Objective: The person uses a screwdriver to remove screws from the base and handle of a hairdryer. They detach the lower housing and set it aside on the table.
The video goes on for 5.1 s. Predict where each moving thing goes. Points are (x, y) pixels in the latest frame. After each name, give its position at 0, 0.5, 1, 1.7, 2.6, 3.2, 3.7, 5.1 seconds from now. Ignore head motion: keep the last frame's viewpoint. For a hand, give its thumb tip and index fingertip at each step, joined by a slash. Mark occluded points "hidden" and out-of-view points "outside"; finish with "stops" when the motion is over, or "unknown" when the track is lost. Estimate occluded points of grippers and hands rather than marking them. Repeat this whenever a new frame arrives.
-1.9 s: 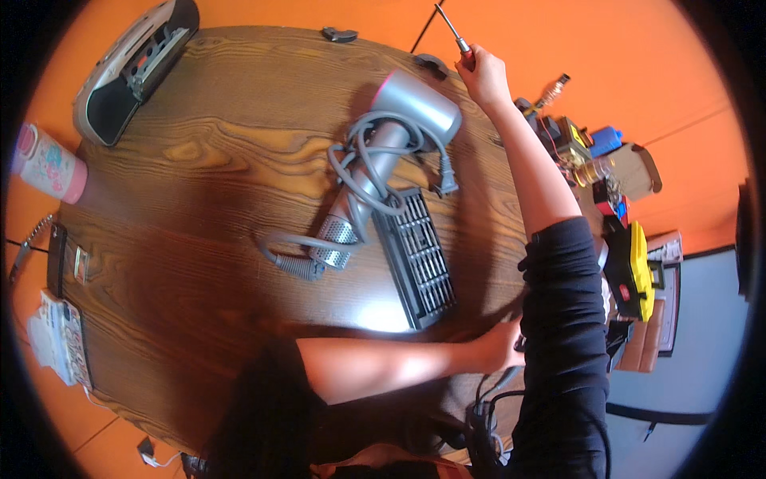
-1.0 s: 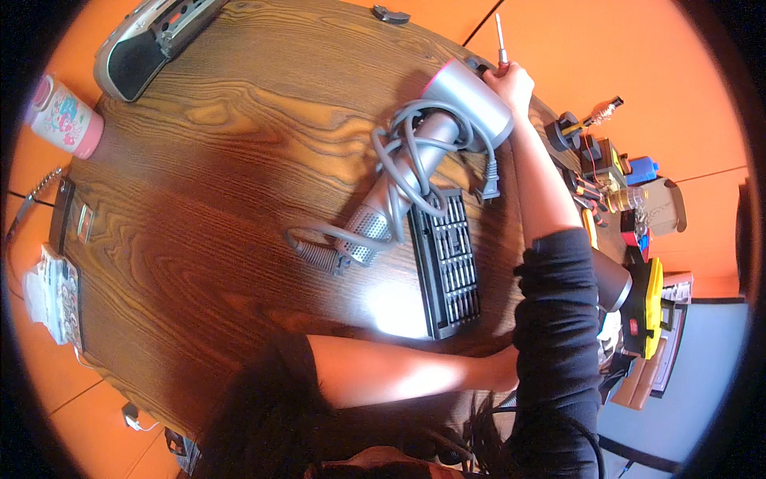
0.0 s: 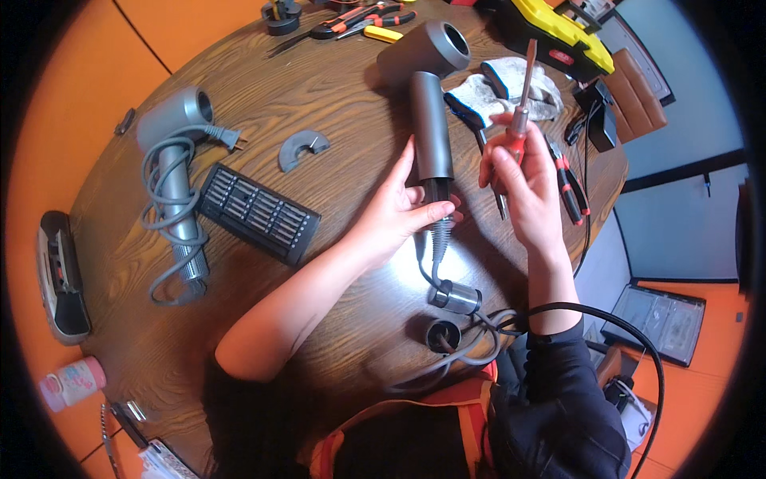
red-handled flathead screwdriver: (519, 122) (529, 124) (511, 131) (514, 123) (531, 132) (555, 222) (561, 206) (542, 193)
dark gray hairdryer with open handle: (431, 126) (431, 130) (448, 138) (459, 146) (459, 144) (460, 150) (458, 151) (456, 155)
left hand: (447, 208)/(418, 143) (430, 201)/(424, 151) (451, 230)/(423, 154) (446, 223)/(453, 199) (445, 226)/(452, 202) (453, 229)/(460, 203) (453, 217)/(466, 202) (456, 226)/(466, 211)
right hand: (497, 148)/(492, 117) (516, 147)/(519, 115) (503, 159)/(511, 122) (539, 149)/(523, 112) (519, 166)/(531, 120) (585, 277)/(567, 217) (599, 241)/(586, 187) (551, 201)/(569, 140)

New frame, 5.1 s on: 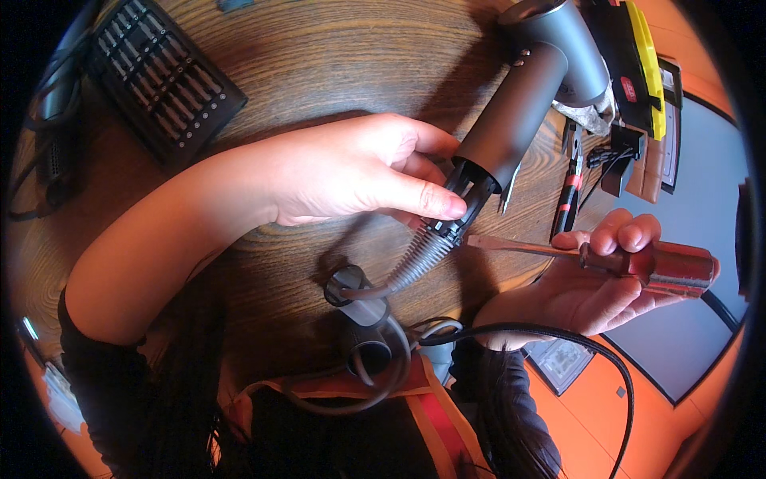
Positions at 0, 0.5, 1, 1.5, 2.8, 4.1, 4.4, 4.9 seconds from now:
red-handled flathead screwdriver: (613, 260) (599, 278) (573, 317) (549, 336) (546, 351) (519, 331) (516, 320) (512, 326)
left hand: (469, 210)/(475, 182) (470, 211)/(478, 181) (458, 216)/(472, 183) (461, 211)/(470, 192) (461, 209)/(464, 179) (428, 214)/(443, 184) (426, 215)/(440, 186) (425, 215)/(444, 179)
right hand: (638, 307)/(666, 224) (619, 346)/(610, 255) (542, 337)/(599, 275) (501, 330)/(534, 290) (501, 360)/(535, 335) (461, 324)/(499, 286) (455, 307)/(515, 286) (464, 314)/(515, 282)

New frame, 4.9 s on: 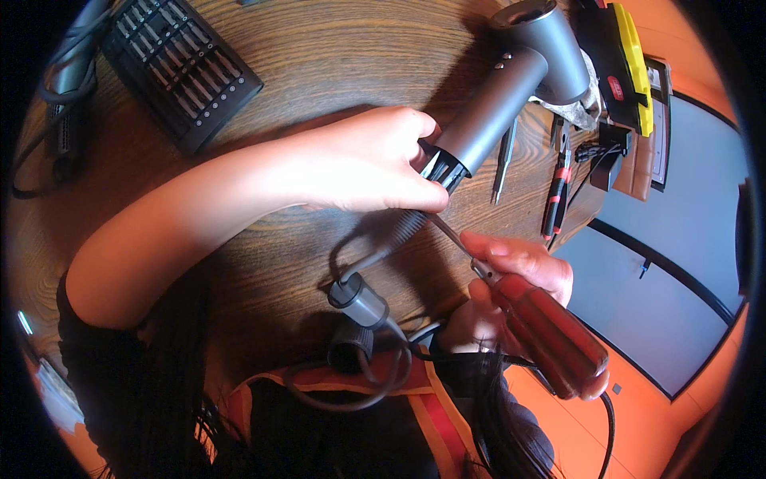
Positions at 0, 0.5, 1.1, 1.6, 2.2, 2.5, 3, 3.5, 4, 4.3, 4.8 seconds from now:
red-handled flathead screwdriver: (512, 295) (514, 294) (513, 294) (572, 297) (630, 288) (631, 281) (639, 356) (623, 398) (622, 412) (647, 436) (679, 416)
dark gray hairdryer with open handle: (497, 105) (496, 104) (496, 102) (516, 99) (533, 79) (538, 80) (581, 154) (622, 150) (620, 147) (664, 157) (633, 116)
left hand: (423, 200)/(439, 168) (419, 204)/(436, 169) (432, 202)/(438, 167) (462, 148)/(470, 157) (458, 130)/(497, 133) (497, 167)/(513, 165) (577, 317)/(536, 249) (616, 314)/(568, 268) (608, 305)/(564, 264) (634, 328)/(583, 290) (623, 264)/(569, 302)
right hand: (466, 284)/(513, 252) (470, 297)/(517, 258) (482, 316)/(518, 250) (531, 304)/(587, 259) (633, 329)/(672, 283) (643, 316)/(675, 277) (637, 388)/(648, 329) (610, 437)/(637, 385) (606, 453)/(628, 397) (632, 463)/(661, 405) (663, 444)/(698, 388)

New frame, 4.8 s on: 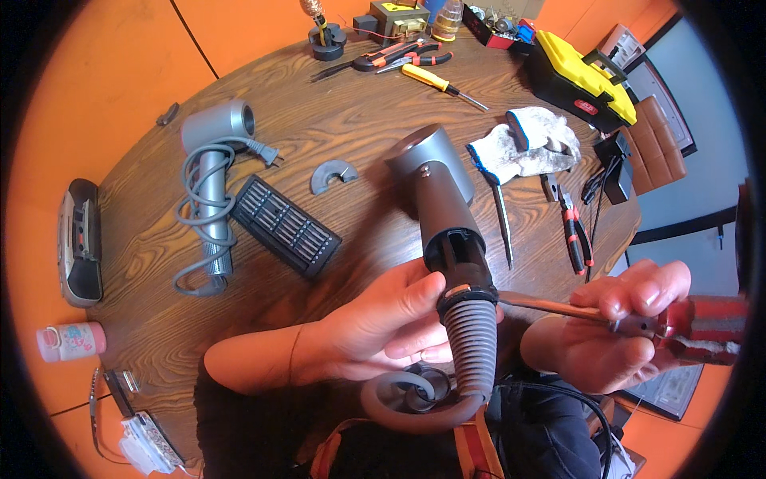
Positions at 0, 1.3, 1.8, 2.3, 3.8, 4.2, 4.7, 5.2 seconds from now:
red-handled flathead screwdriver: (646, 326) (637, 331) (633, 336) (545, 264) (483, 203) (480, 204) (476, 207) (471, 209)
dark gray hairdryer with open handle: (440, 204) (441, 200) (441, 198) (425, 172) (448, 198) (453, 207) (468, 242) (460, 249)
black curved tweezers: (334, 69) (334, 69) (334, 69) (334, 69) (334, 69) (334, 69) (328, 71) (375, 104)
left hand: (433, 257)/(487, 291) (421, 255)/(478, 275) (424, 253)/(477, 281) (411, 212)/(457, 225) (443, 260)/(449, 228) (447, 247)/(463, 230) (466, 306)/(481, 280) (459, 260)/(470, 247)
right hand: (627, 355)/(670, 292) (626, 368)/(690, 288) (623, 374)/(697, 294) (542, 276)/(653, 233) (479, 213)/(502, 163) (486, 178)/(494, 154) (358, 72)/(346, 64) outside/(401, 10)

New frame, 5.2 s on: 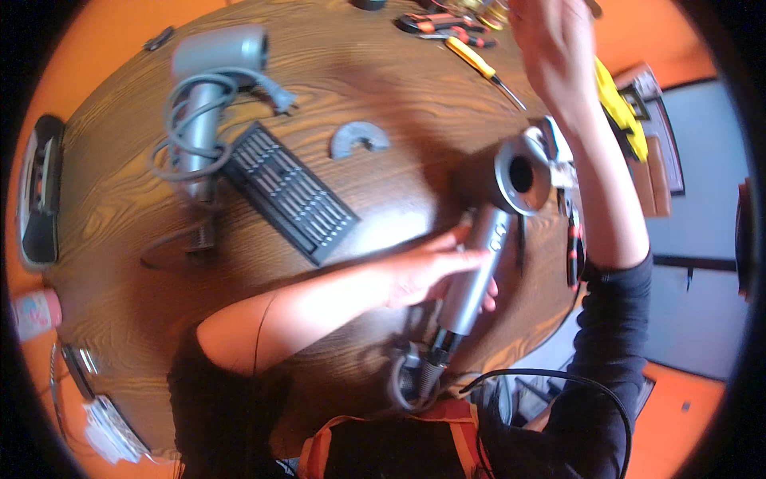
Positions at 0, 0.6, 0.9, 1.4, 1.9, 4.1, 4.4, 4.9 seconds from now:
dark gray hairdryer with open handle: (482, 249) (452, 213) (443, 199) (439, 209) (434, 209) (451, 198) (445, 191) (446, 191)
black curved tweezers: (430, 70) (538, 209) (517, 210) (495, 218) (483, 218) (537, 224) (503, 214) (482, 200)
left hand: (485, 262)/(489, 247) (462, 220)/(456, 219) (463, 253)/(433, 223) (438, 264)/(425, 219) (434, 262)/(424, 215) (459, 243)/(449, 203) (465, 234)/(451, 198) (465, 232)/(456, 195)
right hand: outside (519, 219)/(527, 200) (507, 224)/(515, 213) (498, 230)/(499, 219) (485, 229)/(474, 235) (516, 223)/(518, 202) (492, 223)/(498, 204) (481, 227)/(487, 195)

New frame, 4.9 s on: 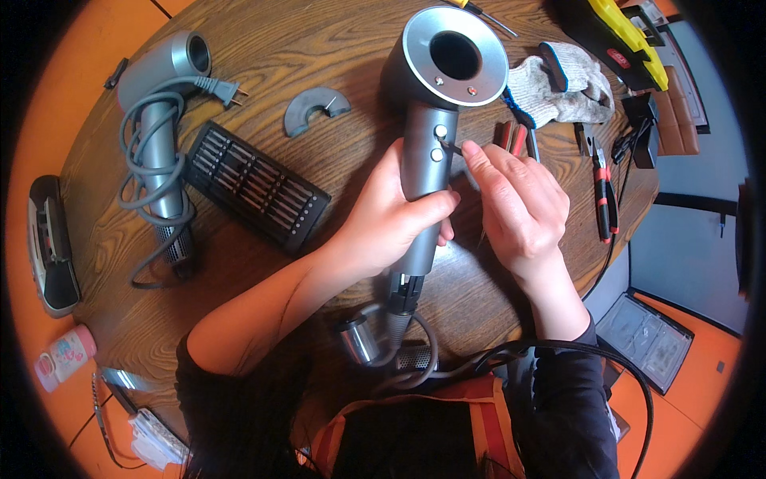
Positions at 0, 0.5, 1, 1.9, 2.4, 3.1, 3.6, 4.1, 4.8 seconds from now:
dark gray hairdryer with open handle: (429, 146) (432, 151) (433, 153) (436, 156) (430, 155) (449, 157) (437, 156) (433, 154) (428, 151)
black curved tweezers: (462, 152) (463, 157) (475, 162) (488, 171) (446, 147) (505, 148) (493, 177) (480, 188) (487, 181)
left hand: (457, 193)/(444, 148) (460, 197)/(444, 147) (455, 203)/(444, 150) (456, 202)/(447, 153) (456, 198)/(447, 148) (468, 204)/(452, 152) (458, 204)/(446, 158) (460, 203)/(444, 155) (451, 198)/(439, 152)
right hand: (478, 184)/(475, 143) (492, 187)/(476, 155) (493, 193)/(484, 160) (492, 196)/(479, 165) (461, 188)/(457, 144) (509, 168)/(509, 148) (499, 188)/(494, 175) (482, 213)/(473, 182) (477, 184)/(477, 172)

